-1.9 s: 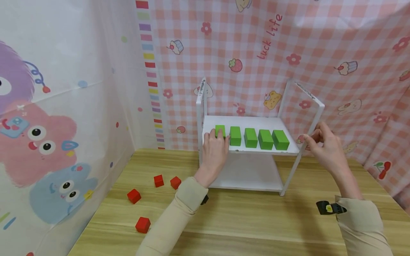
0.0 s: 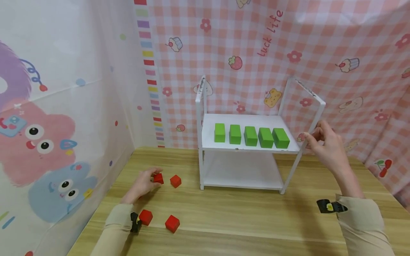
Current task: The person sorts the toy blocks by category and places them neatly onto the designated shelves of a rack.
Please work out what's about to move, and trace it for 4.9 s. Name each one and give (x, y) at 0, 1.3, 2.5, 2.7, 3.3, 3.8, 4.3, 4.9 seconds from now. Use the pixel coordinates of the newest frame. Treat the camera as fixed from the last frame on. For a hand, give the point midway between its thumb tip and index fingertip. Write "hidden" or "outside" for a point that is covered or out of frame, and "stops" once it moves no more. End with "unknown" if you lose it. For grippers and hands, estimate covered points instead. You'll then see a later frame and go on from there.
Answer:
red cube: (158, 179) (172, 172) (231, 178) (239, 177) (256, 175) (265, 177) stops
left hand: (162, 174) (174, 172) (228, 177) (235, 176) (253, 173) (263, 174) (263, 175) (258, 177)

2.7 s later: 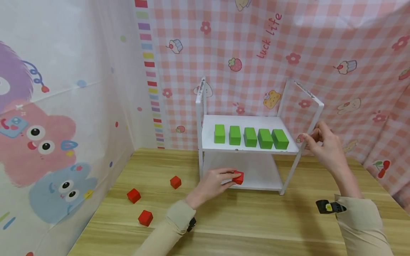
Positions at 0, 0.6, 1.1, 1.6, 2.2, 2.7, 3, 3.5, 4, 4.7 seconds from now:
red cube: (238, 178) (255, 175) (265, 177) stops
red cube: (172, 224) (172, 224) (172, 224) (172, 224) (172, 224) (172, 224) (172, 224) (172, 224) (173, 224) (188, 211)
left hand: (235, 177) (253, 173) (262, 175) (263, 176) (257, 178) (230, 188) (207, 200) (178, 217) (175, 221) (188, 208)

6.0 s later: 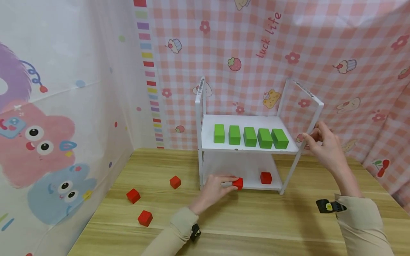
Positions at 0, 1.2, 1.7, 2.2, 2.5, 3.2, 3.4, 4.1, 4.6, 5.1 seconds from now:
red cube: (238, 183) (254, 177) stops
red cube: (176, 182) (176, 182) (176, 182) (176, 182) (176, 182) (176, 182) (176, 182) (176, 181) (179, 183) (186, 186)
left hand: (236, 181) (251, 175) (250, 175) (242, 177) (226, 180) (182, 172) (177, 174) (178, 179) (180, 180) (187, 183)

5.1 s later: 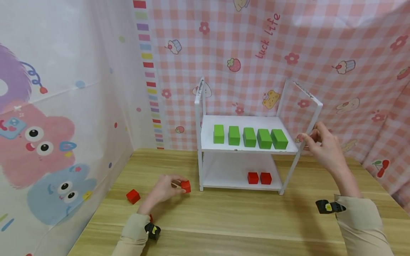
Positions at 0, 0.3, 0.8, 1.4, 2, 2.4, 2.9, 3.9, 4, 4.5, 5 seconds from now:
red cube: (186, 186) (193, 193) (208, 194) (226, 182) (240, 177) stops
left hand: (186, 184) (194, 189) (207, 190) (225, 180) (238, 175) (240, 176) (239, 175) (201, 185) (193, 188) (158, 211) (153, 216)

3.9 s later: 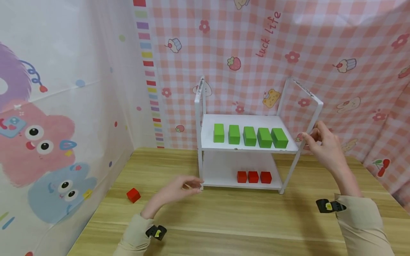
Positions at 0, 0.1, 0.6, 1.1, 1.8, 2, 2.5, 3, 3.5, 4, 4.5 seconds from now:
red cube: (146, 217) (146, 217) (146, 217) (145, 217) (152, 213) (160, 209) (184, 202) (209, 188) (224, 179) (230, 174) (231, 176)
left hand: (201, 184) (193, 187) (158, 210) (153, 214) (157, 211) (165, 206) (187, 199) (209, 186) (223, 177) (230, 172) (231, 174)

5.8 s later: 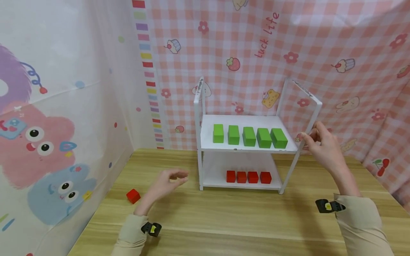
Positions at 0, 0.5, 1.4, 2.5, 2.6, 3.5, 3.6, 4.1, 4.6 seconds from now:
red cube: (133, 196) (133, 196) (133, 194) (158, 187) (161, 186) (200, 185) (204, 184) (220, 181) (221, 175)
left hand: (188, 175) (149, 180) (140, 192) (160, 185) (164, 185) (199, 184) (203, 184) (220, 178) (220, 173)

